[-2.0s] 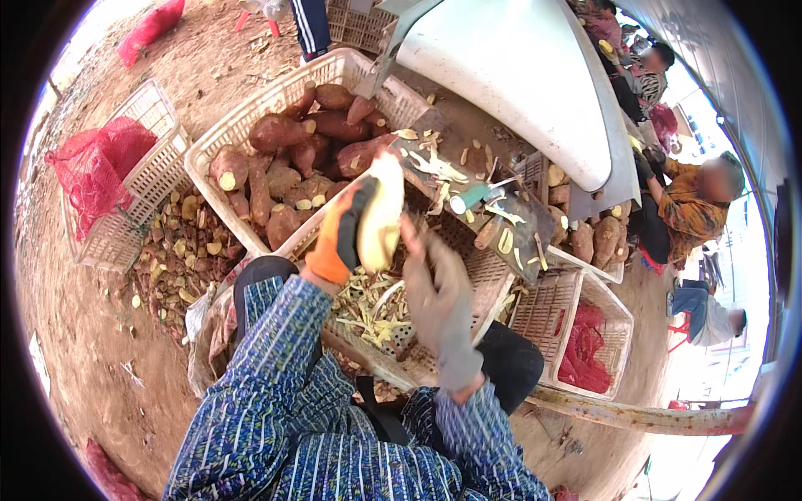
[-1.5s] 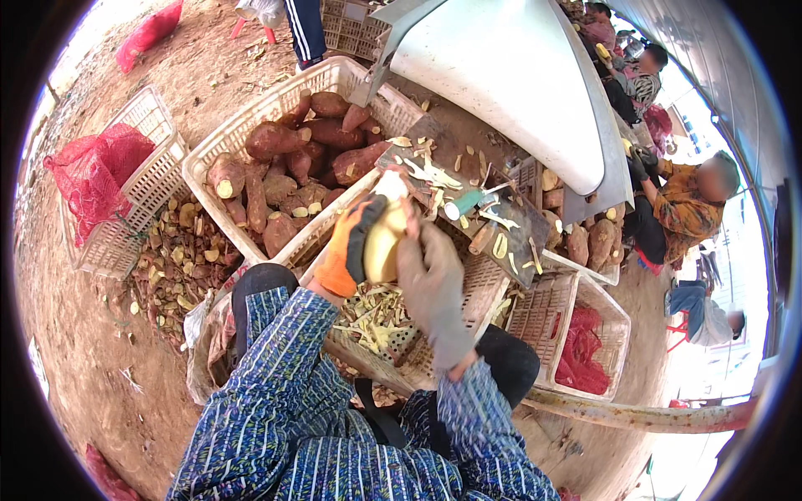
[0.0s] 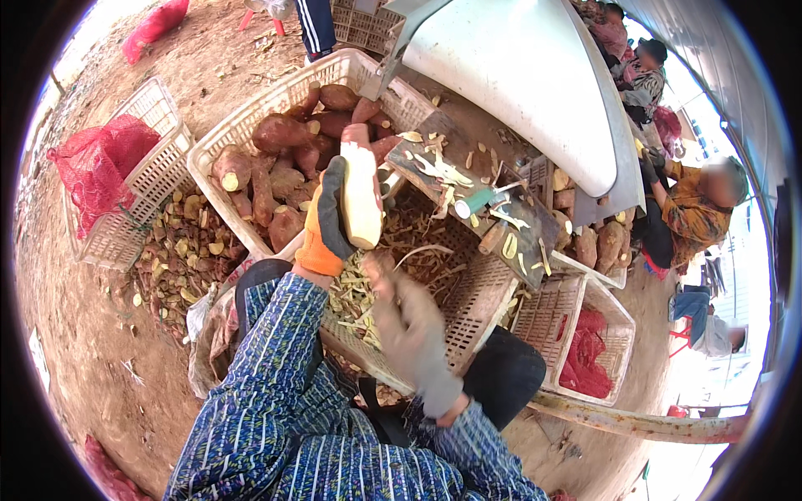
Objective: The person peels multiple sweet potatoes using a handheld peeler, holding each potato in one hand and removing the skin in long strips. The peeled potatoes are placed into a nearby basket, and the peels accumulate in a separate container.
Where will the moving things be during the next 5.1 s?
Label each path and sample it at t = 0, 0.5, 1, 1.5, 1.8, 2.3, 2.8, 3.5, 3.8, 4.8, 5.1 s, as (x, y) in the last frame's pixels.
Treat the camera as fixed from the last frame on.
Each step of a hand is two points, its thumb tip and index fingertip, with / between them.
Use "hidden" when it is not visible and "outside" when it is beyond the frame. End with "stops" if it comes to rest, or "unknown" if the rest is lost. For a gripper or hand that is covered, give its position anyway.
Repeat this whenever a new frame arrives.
pink handheld peeler: (377, 273) (406, 233) (406, 221) (398, 247) (418, 212) (361, 271) (487, 203) (379, 263) (380, 259) (384, 252) (380, 260)
thick sweet potato: (360, 188) (371, 199) (391, 215) (381, 212) (391, 217) (353, 201) (415, 225) (379, 202) (385, 197) (397, 193) (388, 191)
left hand: (337, 163)/(367, 163) (345, 178)/(380, 177) (379, 184)/(395, 189) (367, 187)/(385, 186) (378, 186)/(400, 181) (331, 178)/(360, 175) (394, 215)/(413, 205) (367, 185)/(388, 181) (367, 180)/(396, 179) (371, 182)/(392, 173) (358, 172)/(391, 169)
right hand: (385, 294)/(392, 273) (409, 262)/(424, 230) (410, 245)/(425, 214) (395, 271)/(408, 243) (420, 239)/(432, 212) (373, 298)/(379, 278) (459, 221)/(466, 206) (384, 293)/(403, 260) (383, 286)/(404, 250) (390, 282)/(411, 243) (385, 285)/(396, 255)

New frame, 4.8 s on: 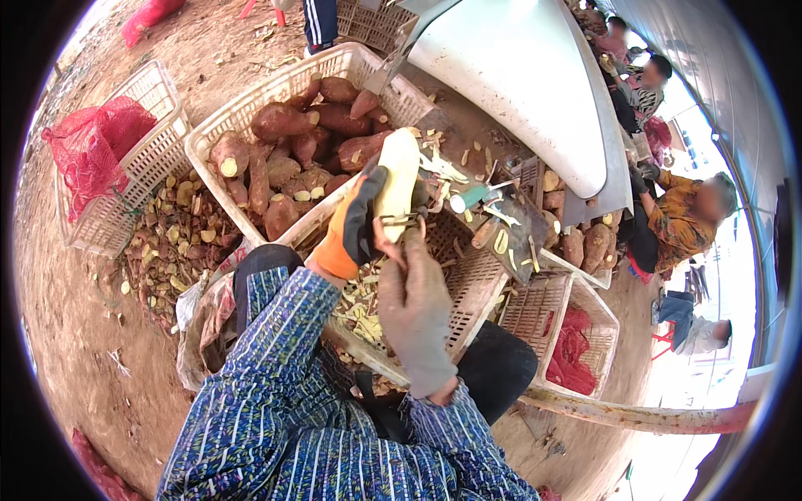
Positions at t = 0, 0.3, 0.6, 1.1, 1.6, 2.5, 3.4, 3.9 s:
pink handheld peeler: (388, 240) (386, 248) (378, 269) (398, 243) (371, 287) (537, 162) (440, 223) (395, 145)
thick sweet potato: (397, 184) (389, 182) (383, 182) (400, 187) (387, 184) (544, 95) (536, 20) (536, 20)
long tapered sweet potato: (258, 179) (258, 179) (258, 179) (258, 179) (258, 179) (258, 179) (260, 169) (328, 135)
left hand: (376, 172)/(396, 164) (365, 161)/(395, 160) (369, 164)/(395, 166) (376, 174)/(394, 168) (374, 165)/(391, 153) (327, 175)/(335, 138) (246, 198)/(267, 191) (307, 120)/(325, 118)
right hand: (393, 270)/(416, 232) (389, 273)/(403, 243) (385, 293)/(410, 254) (392, 266)/(417, 232) (375, 304)/(403, 264) (561, 121)/(541, 103) (437, 224)/(434, 209) (390, 168)/(400, 137)

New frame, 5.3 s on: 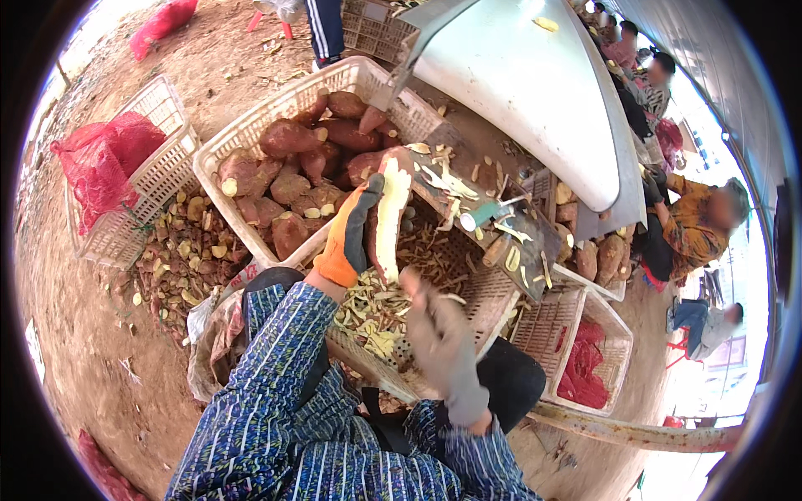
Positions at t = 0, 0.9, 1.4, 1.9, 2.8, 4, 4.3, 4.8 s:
pink handheld peeler: (412, 286) (439, 250) (435, 229) (451, 224) (419, 229) (364, 327) (389, 257) (378, 283)
long tapered sweet potato: (388, 215) (390, 222) (408, 236) (405, 245) (388, 235) (361, 196) (369, 219) (361, 221)
left hand: (374, 188)/(392, 179) (368, 204)/(381, 189) (398, 207)/(404, 195) (417, 203)/(428, 195) (389, 218)/(396, 206) (333, 173)/(353, 162) (348, 190)/(375, 188) (338, 190)/(356, 190)
right hand: (418, 302)/(419, 276) (436, 270)/(436, 252) (432, 245)/(438, 229) (441, 244)/(448, 227) (413, 248)/(416, 233) (371, 339)/(368, 312) (383, 276)/(395, 249) (378, 299)/(387, 276)

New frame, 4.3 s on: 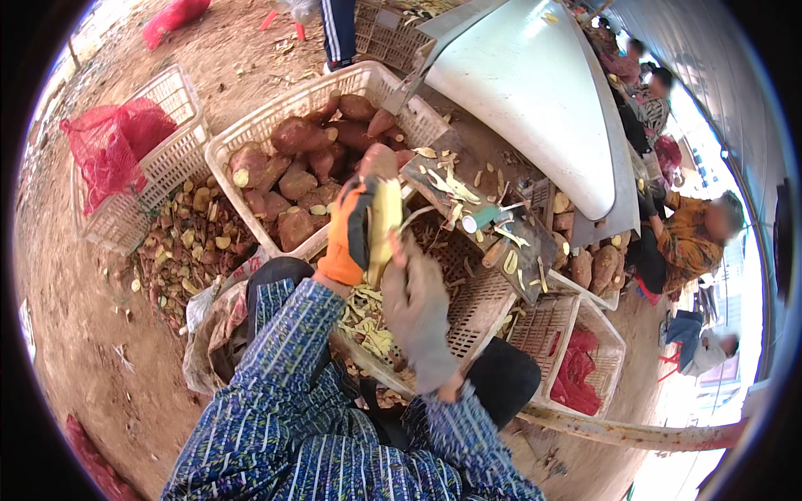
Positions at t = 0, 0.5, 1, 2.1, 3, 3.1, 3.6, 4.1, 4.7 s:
pink handheld peeler: (397, 249) (385, 274) (382, 300) (401, 255) (388, 295) (398, 301) (503, 202) (439, 216) (386, 290)
long tapered sweet potato: (382, 210) (372, 214) (369, 196) (389, 216) (372, 213) (373, 203) (440, 233) (414, 210) (391, 192)
left hand: (361, 184)/(386, 184) (350, 184)/(367, 185) (336, 163)/(361, 158) (366, 194)/(383, 184) (345, 176)/(365, 175) (344, 169)/(362, 167) (414, 241)/(428, 228) (400, 218)/(404, 199) (378, 187)/(392, 182)
right hand: (392, 266)/(403, 242) (385, 289)/(394, 268) (381, 314)/(391, 286) (397, 268)/(406, 243) (386, 308)/(400, 280) (389, 315)/(393, 295) (492, 213)/(495, 206) (440, 224)/(455, 218) (388, 294)/(416, 265)

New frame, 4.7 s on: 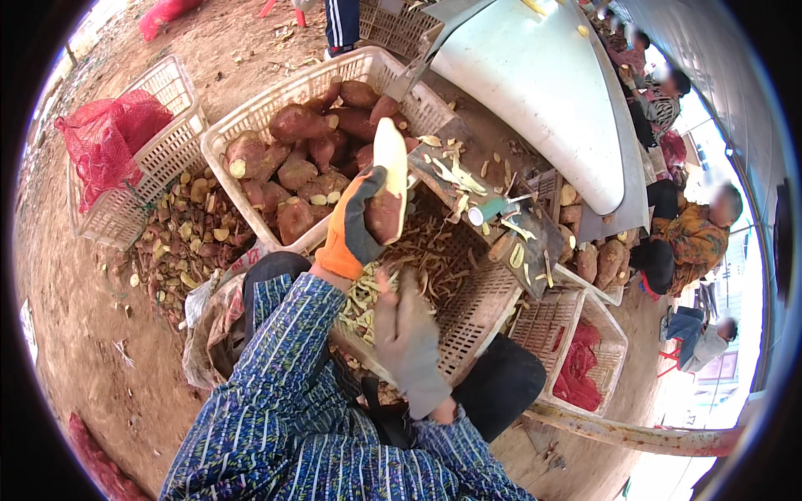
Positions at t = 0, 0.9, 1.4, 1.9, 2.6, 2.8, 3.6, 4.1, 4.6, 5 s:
pink handheld peeler: (385, 286) (408, 229) (398, 234) (380, 289) (399, 232) (372, 307) (372, 301) (397, 245) (405, 244) (410, 227)
long tapered sweet potato: (388, 182) (400, 188) (399, 184) (385, 181) (395, 177) (374, 173) (378, 174) (392, 191) (410, 199) (409, 198)
left hand: (375, 176)/(390, 172) (374, 186)/(398, 184) (378, 187)/(395, 181) (357, 173)/(378, 172) (368, 176)/(387, 171) (348, 161)/(367, 156) (353, 163)/(376, 156) (376, 174)/(387, 164) (387, 190)/(405, 178) (385, 183)/(404, 184)
right hand: (387, 291)/(415, 259) (398, 254)/(430, 220) (394, 248)/(425, 216) (379, 295)/(400, 268) (395, 253)/(430, 219) (375, 307)/(400, 272) (373, 302)/(398, 269) (391, 264)/(423, 232) (403, 258)/(430, 234) (408, 242)/(430, 223)

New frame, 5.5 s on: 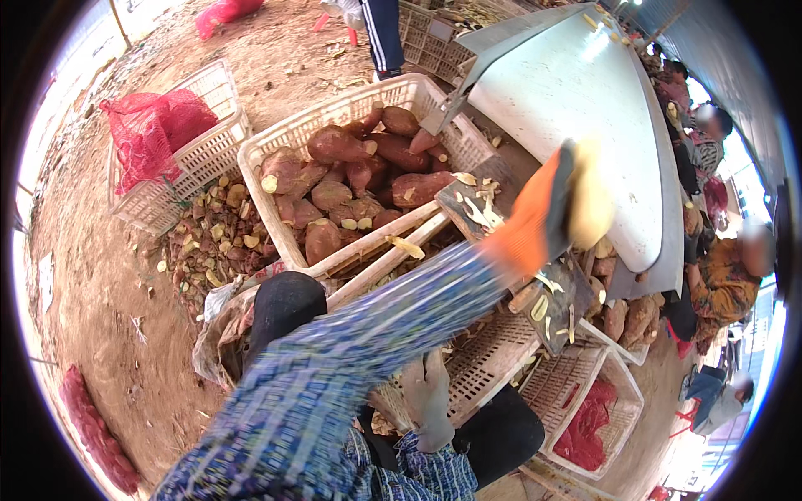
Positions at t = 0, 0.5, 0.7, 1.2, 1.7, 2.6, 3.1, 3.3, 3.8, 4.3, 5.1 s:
pink handheld peeler: (426, 312) (419, 340) (414, 339) (413, 337) (418, 333) (422, 307) (449, 256) (402, 332) (395, 318) (381, 357) (400, 325)
long tapered sweet potato: (588, 194) (624, 79) stops
slender sweet potato: (296, 212) (300, 214) (302, 215) (301, 216) (316, 209) (346, 182) (422, 269) (404, 272) (407, 265) (405, 257) (399, 262)
left hand: (563, 161)/(584, 174) (331, 208)/(333, 186) (290, 228)/(302, 219) (286, 224)/(299, 216) (315, 213)/(318, 198) (323, 155)/(339, 157) (428, 241)/(442, 237) (396, 234)/(412, 231) (408, 224)/(423, 220) (396, 212)/(418, 210) (394, 218)/(412, 216)
right hand: (413, 355)/(417, 342) (412, 352)/(426, 333) (408, 349)/(420, 335) (406, 347)/(413, 338) (409, 342)/(405, 341) (414, 322)/(424, 305) (440, 280)/(469, 256) (396, 350)/(415, 324) (399, 337)/(419, 308) (391, 361)/(398, 337) (405, 335)/(409, 309)

